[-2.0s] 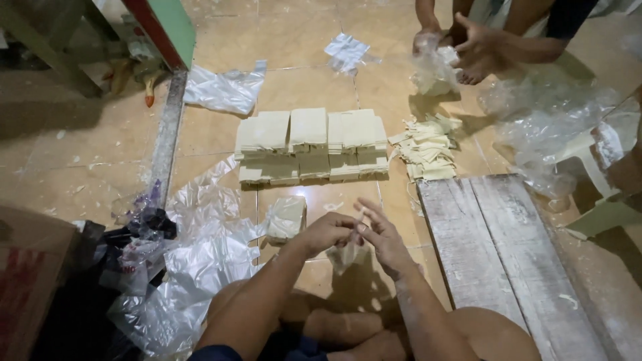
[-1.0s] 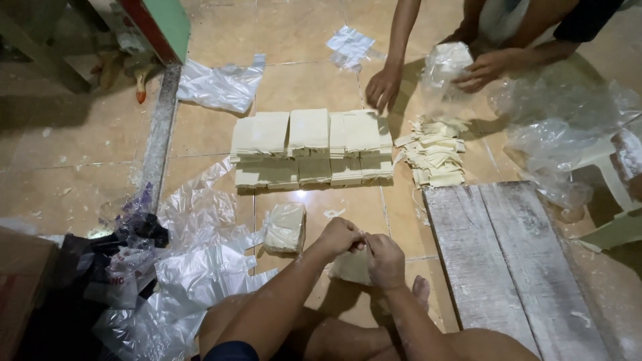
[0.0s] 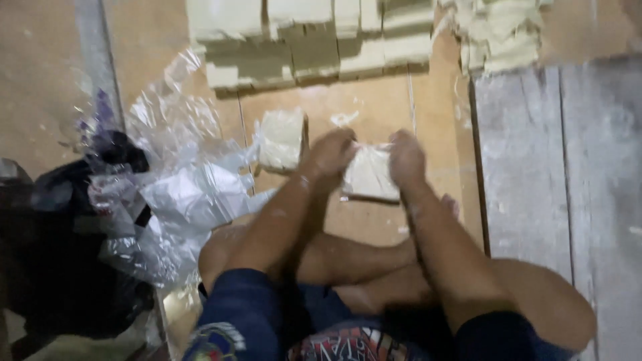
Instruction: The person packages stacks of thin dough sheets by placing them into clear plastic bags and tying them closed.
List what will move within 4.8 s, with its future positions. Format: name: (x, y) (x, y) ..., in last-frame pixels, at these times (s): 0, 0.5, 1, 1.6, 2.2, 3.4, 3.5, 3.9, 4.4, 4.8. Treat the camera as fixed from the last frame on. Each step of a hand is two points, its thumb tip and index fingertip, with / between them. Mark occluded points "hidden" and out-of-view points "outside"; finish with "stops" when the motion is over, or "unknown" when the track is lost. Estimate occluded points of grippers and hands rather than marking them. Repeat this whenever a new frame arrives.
bagged stack of dough sheets: (370, 173) (367, 167) (379, 177) (373, 167) (365, 160) (268, 130) stops
clear plastic bag: hidden hidden hidden hidden hidden (185, 214) (181, 215) (198, 209) (152, 236) outside
left hand: (357, 148)/(353, 142) (354, 130)/(357, 132) (372, 150)/(369, 144) (359, 147)/(353, 143) (361, 176)/(356, 151) (208, 165)/(202, 156) (200, 165)/(199, 160) (197, 182)/(196, 181) (102, 173)/(98, 174) outside
right hand: (396, 146)/(393, 137) (379, 149)/(383, 148) (376, 147)/(368, 127) (391, 140)/(398, 144) (368, 166)/(381, 145) (306, 166)/(328, 148) (304, 167)/(325, 152) (304, 185)/(320, 167) (295, 197)/(301, 171) (236, 258)/(203, 244)

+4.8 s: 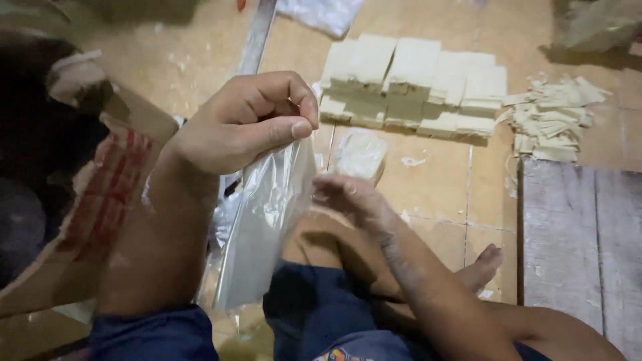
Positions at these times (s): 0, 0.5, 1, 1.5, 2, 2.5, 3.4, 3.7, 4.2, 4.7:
clear plastic bag: (266, 216) (357, 195) (397, 197) (459, 218) (440, 199) (495, 206) (431, 240) (437, 227) (437, 206) (446, 213)
stack of thin dough sheets: (369, 60) (369, 60) (369, 60) (369, 60) (369, 60) (369, 60) (369, 60) (368, 36) (369, 27) (354, 45)
left hand: (303, 132)/(309, 127) (381, 124)/(393, 116) (430, 137)/(443, 125) (451, 229)/(449, 226) (403, 164)/(406, 166) (412, 196)/(406, 120) (340, 68)/(326, 58) (364, 51)/(348, 44) (369, 42)/(358, 29) (321, 63)/(321, 54)
right hand: (350, 187)/(319, 182) (414, 190)/(401, 167) (440, 197)/(426, 210) (465, 198)/(457, 214) (472, 235)/(481, 234) (557, 197)/(568, 191) (458, 211)/(458, 225) (467, 205)/(462, 213) (465, 198)/(459, 206) (477, 182)/(475, 202)

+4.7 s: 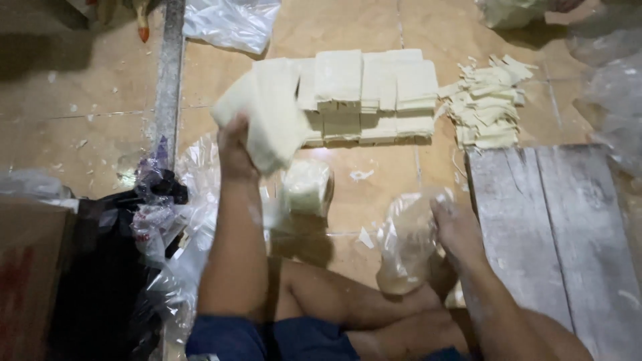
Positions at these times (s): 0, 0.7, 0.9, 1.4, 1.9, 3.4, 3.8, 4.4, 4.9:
clear plastic bag: (409, 239) (430, 273) (400, 248) (382, 234) (399, 234) (375, 270) (369, 264) (368, 251) (367, 250)
stack of thin dough sheets: (263, 115) (428, 305) (403, 269) (387, 246) (405, 244) (374, 282) (367, 270) (367, 255) (362, 257)
left hand: (241, 118)/(240, 105) (407, 311)/(427, 274) (392, 252)/(383, 239) (374, 209)/(333, 202) (384, 209)/(374, 197) (377, 253)/(377, 246) (382, 243)/(379, 243) (366, 250)/(361, 222) (372, 249)/(366, 229)
right hand: (432, 203)/(434, 220) (446, 259)/(442, 270) (435, 272)/(437, 269) (424, 276)/(416, 280) (397, 289)/(386, 302) (384, 241)/(380, 216) (387, 241)/(393, 229) (419, 216)/(422, 210) (380, 227)/(381, 226)

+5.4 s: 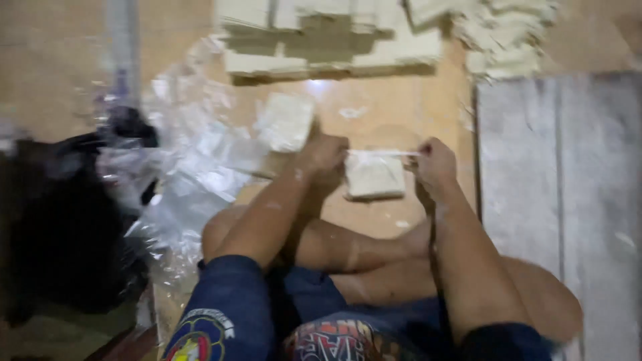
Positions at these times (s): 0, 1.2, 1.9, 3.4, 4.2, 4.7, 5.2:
clear plastic bag: (375, 173) (380, 182) (383, 178) (261, 113) (211, 107) stops
stack of thin dough sheets: (375, 175) (380, 184) (383, 180) (261, 115) (211, 107) stops
clear plastic bag: hidden hidden hidden hidden (194, 169) (385, 163) (366, 171)
left hand: (349, 151)/(347, 151) (384, 151)/(382, 157) (375, 186)/(380, 152) (259, 119)/(256, 117) (164, 132)/(124, 111) (343, 181)/(340, 184) (294, 143)/(335, 140)
right hand: (421, 154)/(423, 152) (388, 162)/(390, 153) (381, 185)/(396, 161) (269, 101)/(279, 98) (252, 165)/(256, 164) (432, 112)/(446, 106) (485, 231)/(412, 170)

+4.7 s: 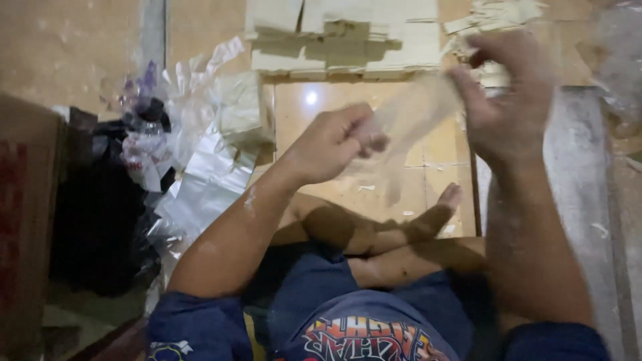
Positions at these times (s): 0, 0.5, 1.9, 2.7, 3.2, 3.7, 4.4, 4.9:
clear plastic bag: (406, 120) (398, 111) (441, 165) (451, 182) (425, 178) (407, 159) (409, 164) (454, 164)
stack of thin dough sheets: hidden outside outside outside outside outside outside (403, 123)
left hand: (372, 135)/(369, 138) (352, 72)/(377, 79) (437, 154)/(428, 155) (434, 166)/(434, 168) (410, 150)/(410, 154) outside outside (378, 139)/(380, 102)
right hand: (444, 81)/(456, 72) (489, 167)/(429, 125) (456, 172)/(437, 165) (439, 173)/(454, 184) (450, 181)/(448, 142) (424, 167)/(426, 156) (427, 142)/(424, 152) (462, 123)/(457, 151)

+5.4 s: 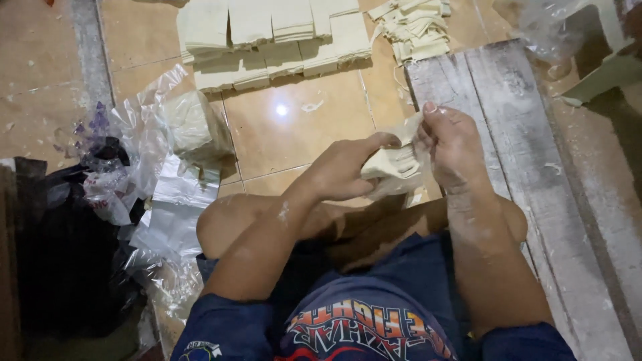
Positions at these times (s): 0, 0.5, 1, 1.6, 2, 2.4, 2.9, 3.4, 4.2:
clear plastic bag: (401, 158) (324, 126) (330, 131) (336, 145) (335, 143) (352, 166) (342, 160) stops
stack of thin dough sheets: (389, 163) (323, 124) (331, 128) (337, 143) (336, 144) (352, 163) (342, 156) stops
left hand: (373, 176)/(396, 134) (319, 129)/(311, 119) (320, 133)/(305, 119) (294, 142)/(300, 118) (330, 129)/(340, 130) (345, 147)/(346, 147) (348, 138)/(350, 142) (337, 148)/(330, 142) (335, 141)/(328, 139)
right hand: (430, 98)/(428, 132) (352, 189)/(356, 190) (354, 144)/(349, 156) (361, 126)/(362, 135) (343, 119)/(334, 113) (356, 147)/(354, 136) (353, 141)/(350, 137) (377, 125)/(378, 119) (361, 130)/(365, 136)

